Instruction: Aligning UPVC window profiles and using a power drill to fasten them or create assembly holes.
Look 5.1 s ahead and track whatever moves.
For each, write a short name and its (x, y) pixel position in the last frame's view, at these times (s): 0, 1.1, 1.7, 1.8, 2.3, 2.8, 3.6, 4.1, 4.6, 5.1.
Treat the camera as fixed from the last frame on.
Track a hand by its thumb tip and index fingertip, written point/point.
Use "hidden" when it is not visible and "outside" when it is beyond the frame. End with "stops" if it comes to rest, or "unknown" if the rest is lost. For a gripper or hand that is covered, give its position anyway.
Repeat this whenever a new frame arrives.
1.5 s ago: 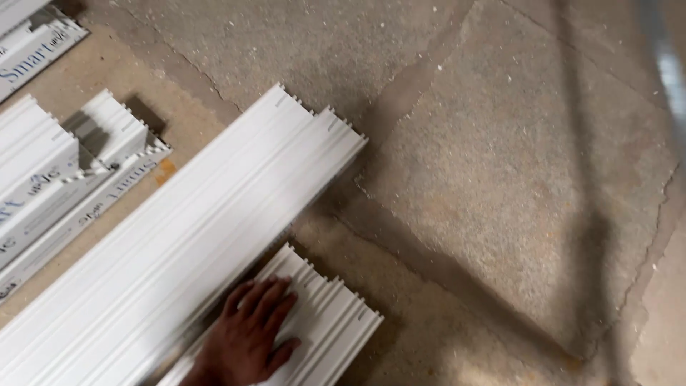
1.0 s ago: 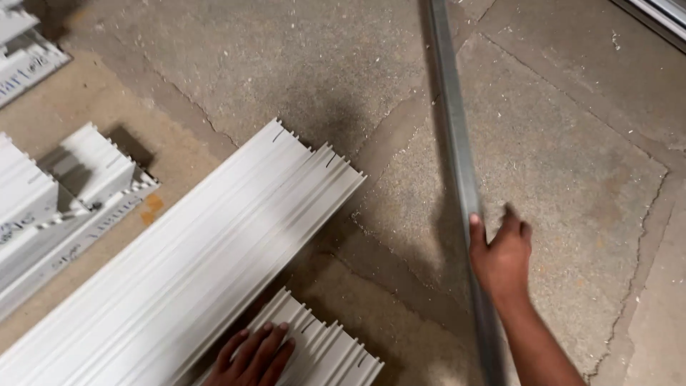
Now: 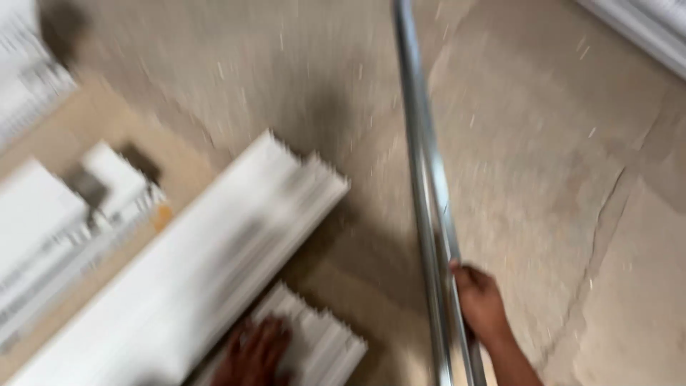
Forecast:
galvanized steel reinforcement channel: (443, 209) (481, 83) (463, 76) (462, 78) (463, 89) (462, 76) (490, 29) (479, 57) (475, 49) (458, 61)
left hand: (289, 366)/(285, 329) (361, 225)/(355, 217) (379, 157)/(368, 167) (376, 162)/(366, 167) (374, 174)/(364, 180) (381, 153)/(363, 177) (381, 149)/(358, 173) (358, 245)/(327, 190) (349, 235)/(325, 195) (354, 231)/(329, 186)
right hand: (455, 260)/(450, 270) outside/(513, 3) (487, 31)/(490, 41) (493, 37)/(497, 47) (498, 48)/(499, 59) (480, 42)/(483, 53) (471, 51)/(473, 66) (459, 54)/(470, 63) (449, 60)/(451, 75) (418, 86)/(420, 97)

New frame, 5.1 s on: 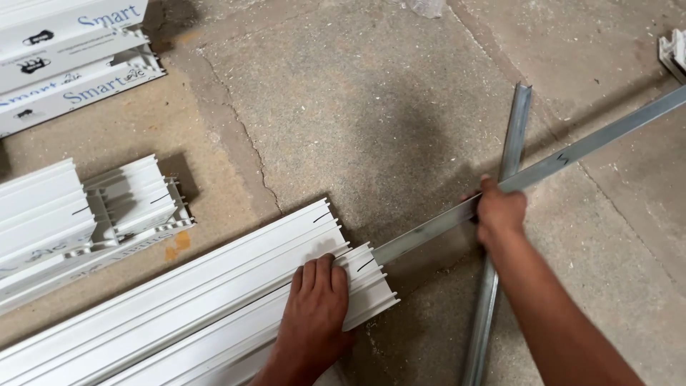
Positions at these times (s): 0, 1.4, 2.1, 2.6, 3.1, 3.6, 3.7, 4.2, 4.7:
galvanized steel reinforcement channel: (547, 167) (424, 220) (390, 251) hidden hidden hidden hidden hidden hidden
galvanized steel reinforcement channel: (490, 277) (490, 277) (490, 277) (490, 277) (490, 277) (490, 277) (490, 277) (522, 202) (572, 126)
left hand: (348, 334)/(340, 270) (342, 320)/(339, 262) (344, 309)/(342, 259) (358, 322)/(343, 259) (362, 322)/(345, 262) (362, 321)/(342, 260) (362, 321)/(343, 262) (368, 328)/(344, 269) (397, 327)/(372, 273)
right hand: (487, 175)/(484, 185) (455, 234)/(443, 255) (405, 226)/(388, 244) (385, 217)/(375, 246) (382, 213)/(376, 243) (403, 221)/(400, 251) (431, 254)/(451, 275) (510, 310)/(533, 300) (573, 97)/(569, 100)

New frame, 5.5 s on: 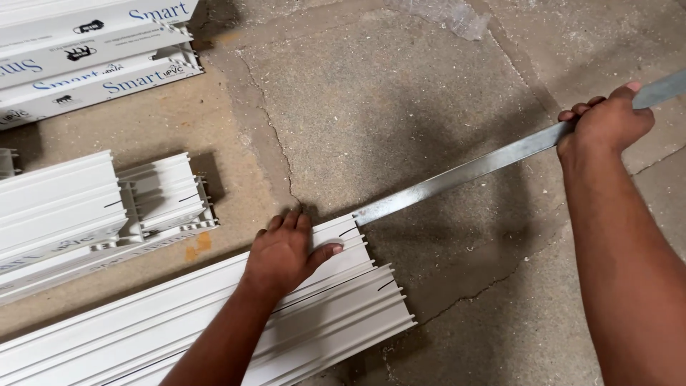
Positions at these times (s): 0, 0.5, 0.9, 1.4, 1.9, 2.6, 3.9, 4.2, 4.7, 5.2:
galvanized steel reinforcement channel: (525, 148) (534, 151) (532, 152) (526, 153) (512, 154) (498, 173) (485, 176) (447, 184) (443, 191) (401, 198)
long white uPVC window profile: (182, 316) (187, 306) (177, 311) (170, 309) (177, 309) (179, 312) (177, 315) (177, 314) (172, 312) (169, 310)
left hand: (340, 248)/(302, 210) (328, 230)/(300, 228) (328, 231)/(297, 227) (325, 227)/(295, 234) (323, 227)/(296, 246) (322, 224)/(293, 251) (318, 232)/(277, 262) (316, 229)/(275, 260) (315, 227)/(274, 258) (314, 233)/(287, 228)
right hand: (639, 85)/(624, 98) (631, 95)/(610, 106) (617, 102)/(601, 114) (603, 107)/(586, 113) (576, 113)/(563, 116) (552, 144)/(546, 139) (499, 175)/(475, 183) (426, 212)/(417, 220) (491, 175)/(509, 171) (433, 199)/(440, 207)

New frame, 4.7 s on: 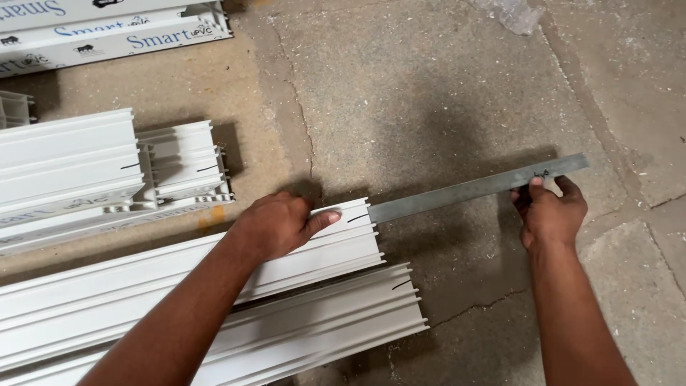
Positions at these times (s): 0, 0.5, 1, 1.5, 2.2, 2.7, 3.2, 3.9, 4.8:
galvanized steel reinforcement channel: (477, 189) (432, 193) (421, 195) hidden hidden hidden hidden hidden hidden
long white uPVC window profile: (177, 281) (174, 277) (161, 264) stops
left hand: (335, 216)/(287, 242) (332, 221)/(303, 210) (337, 238)/(303, 199) (335, 234)/(305, 197) (336, 237)/(307, 197) (338, 236)/(310, 195) (338, 235)/(310, 194) (337, 233)/(311, 194) (333, 230)/(308, 195)
right hand: (537, 179)/(557, 176) (469, 200)/(474, 208) (474, 179)/(469, 184) (387, 173)/(370, 201) (380, 166)/(367, 209) (372, 163)/(358, 202) (381, 163)/(360, 203) (385, 159)/(363, 207) (406, 153)/(374, 204)

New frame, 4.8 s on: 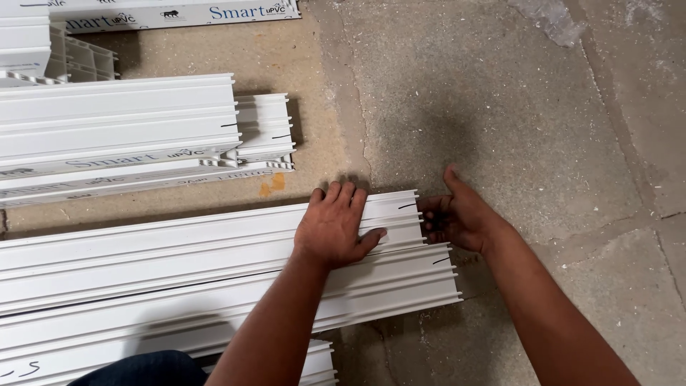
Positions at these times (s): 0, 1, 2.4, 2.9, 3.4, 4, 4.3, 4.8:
left hand: (382, 231)/(356, 195) (384, 233)/(357, 192) (384, 230)/(358, 190) (382, 231)/(355, 191) (384, 230)/(356, 189) (389, 232)/(360, 191) (358, 215)/(333, 181) (315, 215)/(294, 192)
right hand: (453, 165)/(415, 210) (446, 166)/(411, 211) (469, 227)/(450, 262) (462, 225)/(443, 248) (454, 237)/(438, 259) (458, 238)/(442, 258) (426, 218)/(442, 222) (292, 206)/(295, 190)

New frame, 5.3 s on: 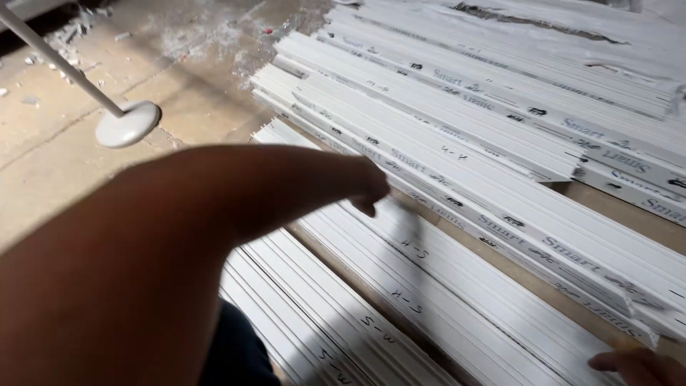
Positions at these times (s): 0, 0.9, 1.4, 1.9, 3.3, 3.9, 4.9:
left hand: (375, 218)/(367, 202) (266, 150)/(275, 174) (264, 149)/(277, 168) (277, 171)/(278, 187) (290, 134)/(299, 153) (294, 129)/(304, 147) (295, 130)/(303, 149)

